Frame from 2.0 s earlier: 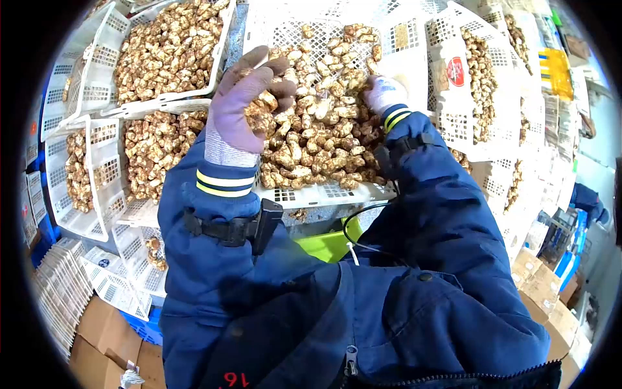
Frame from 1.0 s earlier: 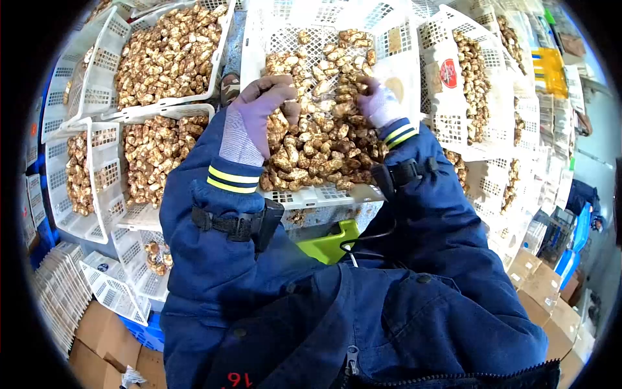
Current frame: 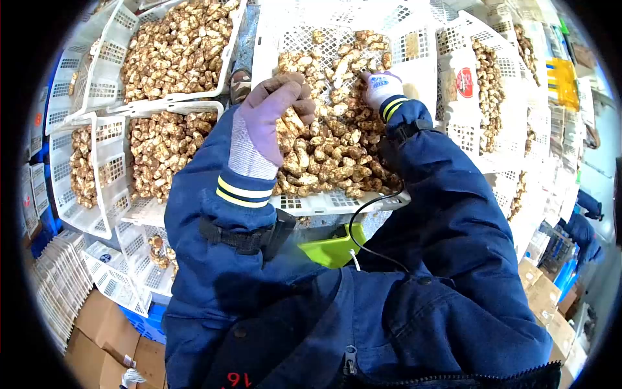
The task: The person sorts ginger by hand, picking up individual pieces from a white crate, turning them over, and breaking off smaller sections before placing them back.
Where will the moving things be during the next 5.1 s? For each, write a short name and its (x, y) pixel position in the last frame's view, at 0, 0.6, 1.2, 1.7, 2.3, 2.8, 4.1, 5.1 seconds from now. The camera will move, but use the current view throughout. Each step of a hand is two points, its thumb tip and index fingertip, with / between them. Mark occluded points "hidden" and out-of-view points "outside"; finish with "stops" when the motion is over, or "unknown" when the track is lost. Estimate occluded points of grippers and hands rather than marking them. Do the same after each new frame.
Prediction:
handful of ginger pieces: (290, 124) (300, 118) (296, 116) (285, 113) (277, 112) (272, 108) hidden hidden
left hand: (291, 85)/(298, 81) (268, 75)/(318, 75) (271, 82)/(304, 86) (244, 80)/(300, 58) (237, 74)/(288, 52) (229, 73)/(281, 56) (220, 28)/(262, 26) (194, 46)/(234, 31)
right hand: (369, 90)/(366, 78) (331, 127)/(312, 95) (352, 75)/(345, 63) (373, 69)/(379, 60) (355, 45)/(348, 28) (351, 84)/(353, 77) (381, 121)/(378, 109) (333, 117)/(333, 94)

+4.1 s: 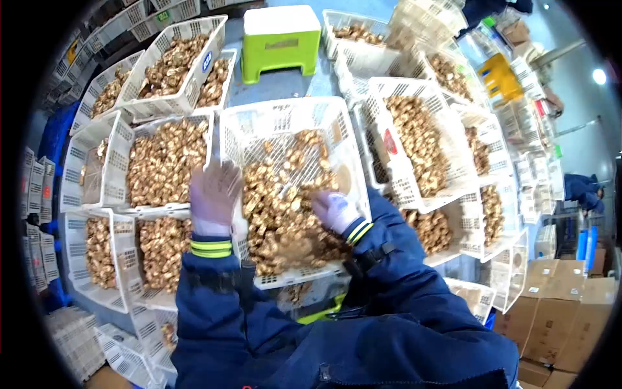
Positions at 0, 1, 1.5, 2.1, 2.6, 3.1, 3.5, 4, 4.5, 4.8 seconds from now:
left hand: (195, 166)/(219, 159) (183, 177)/(204, 165) (193, 175)/(212, 168) (195, 173)/(215, 166) (197, 173)/(215, 164) (193, 177)/(213, 170) (202, 175)/(222, 169) (289, 202)/(302, 208) (292, 203)/(290, 189) (227, 174)/(236, 166)
right hand: (315, 204)/(312, 195) (287, 210)/(283, 192) (313, 257)/(301, 245) (362, 331)/(331, 332) (341, 323)/(324, 316) (295, 250)/(285, 243) (273, 242)/(273, 236) (318, 209)/(305, 193) (312, 222)/(312, 219) (487, 180)/(477, 178)

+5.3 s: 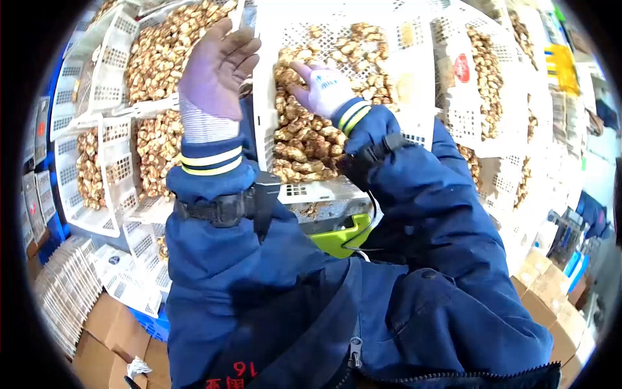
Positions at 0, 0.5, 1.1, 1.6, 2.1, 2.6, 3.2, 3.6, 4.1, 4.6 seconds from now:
large knobbed ginger piece: hidden (353, 87) (383, 95) (380, 86) (379, 81) (186, 19) hidden hidden hidden hidden
left hand: (209, 35)/(228, 24) (318, 53)/(319, 56) (360, 91)/(382, 114) (376, 114)/(378, 127) (374, 113)/(384, 127) (195, 31)/(203, 34) (215, 42)/(237, 32) (210, 41)/(234, 29) (267, 50)/(263, 44) (197, 46)/(194, 42)
right hand: (294, 89)/(296, 63) (381, 80)/(369, 58) (393, 101)/(387, 113) (385, 103)/(375, 99) (386, 105)/(379, 106) (381, 92)/(364, 90) (327, 160)/(311, 144) (333, 131)/(329, 112) (345, 163)/(342, 145) (366, 194)/(361, 187)

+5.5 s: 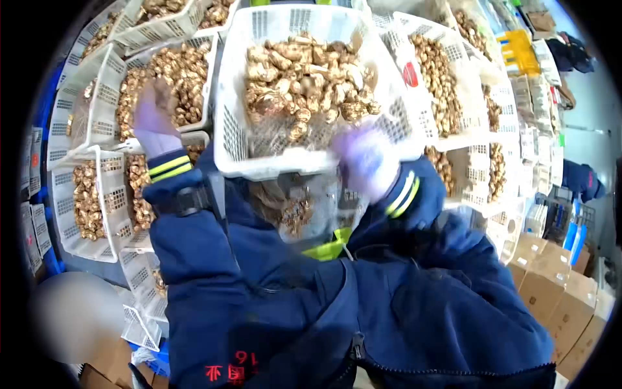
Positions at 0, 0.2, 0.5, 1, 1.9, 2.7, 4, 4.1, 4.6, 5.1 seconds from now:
white plastic crate: (313, 95) (308, 111) (308, 111) stops
thick pale ginger piece: hidden hidden hidden hidden (342, 108) (325, 114) (316, 124) (318, 126) (330, 113) (256, 67)
left hand: (151, 82)/(156, 76) (152, 84)/(158, 78) (210, 69)/(216, 67) (226, 73)/(235, 68) (321, 117)/(333, 119) (317, 111)/(319, 110) (303, 99)/(306, 96) (308, 112)/(311, 107) (307, 105)/(318, 108) (251, 77)/(252, 77)
right hand: (348, 157)/(344, 149) (331, 195)/(326, 186) (330, 198)/(323, 189) (332, 89)/(335, 67) (353, 115)/(340, 84) (339, 114)/(325, 96) (329, 139)/(318, 107) (329, 140)/(317, 109) (348, 117)/(335, 92) (341, 113)/(337, 105)

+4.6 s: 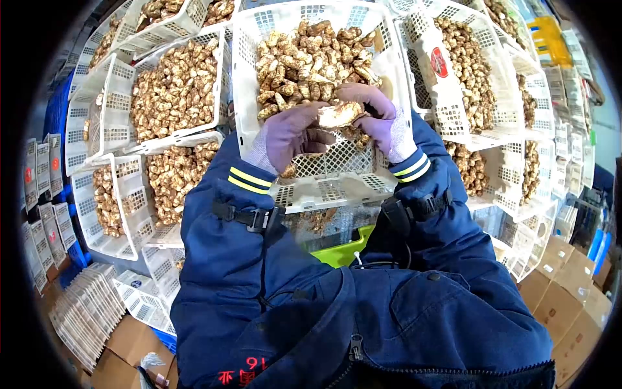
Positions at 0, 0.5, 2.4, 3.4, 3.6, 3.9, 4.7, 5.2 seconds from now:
thick pale ginger piece: (340, 115) (251, 67) hidden hidden hidden hidden hidden hidden
large brown-capped ginger piece: hidden hidden (342, 105) (346, 103) (349, 105) (360, 103) (359, 101) (340, 99)
left hand: (310, 108)/(326, 109) (245, 80)/(250, 78) (320, 114)/(329, 112) (338, 136)/(333, 110) (340, 137)/(333, 116) (339, 116)/(355, 125) (313, 101)/(330, 112) (339, 126)/(327, 111)
right hand: (361, 119)/(345, 90) (357, 111)/(353, 102) (364, 99)/(356, 80) (363, 93)/(348, 78) (367, 95)/(354, 77) (381, 93)/(359, 72) (384, 92)/(370, 90) (362, 95)/(352, 75)

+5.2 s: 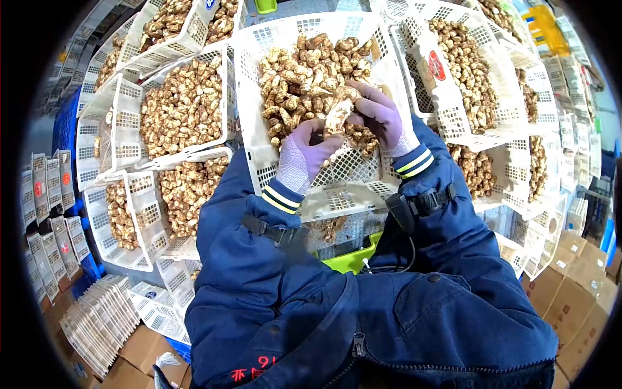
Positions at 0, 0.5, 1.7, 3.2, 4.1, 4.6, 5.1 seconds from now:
large brown-capped ginger piece: (339, 112) (346, 114) (161, 130) hidden hidden hidden hidden
small bunch of ginger pieces: hidden hidden hidden hidden (293, 142) (252, 128) (252, 120)
left hand: (340, 138)/(329, 124) (346, 143)/(340, 128) (161, 135)/(167, 138) (223, 103)/(238, 90) (273, 108)/(307, 107) (259, 117)/(260, 103) (226, 106)/(249, 92)
right hand: (359, 107)/(350, 88) (365, 103)/(352, 89) (352, 115)/(343, 105) (355, 128)/(351, 121) (324, 122)/(292, 110) (350, 74)/(356, 66) (313, 84)/(320, 72)

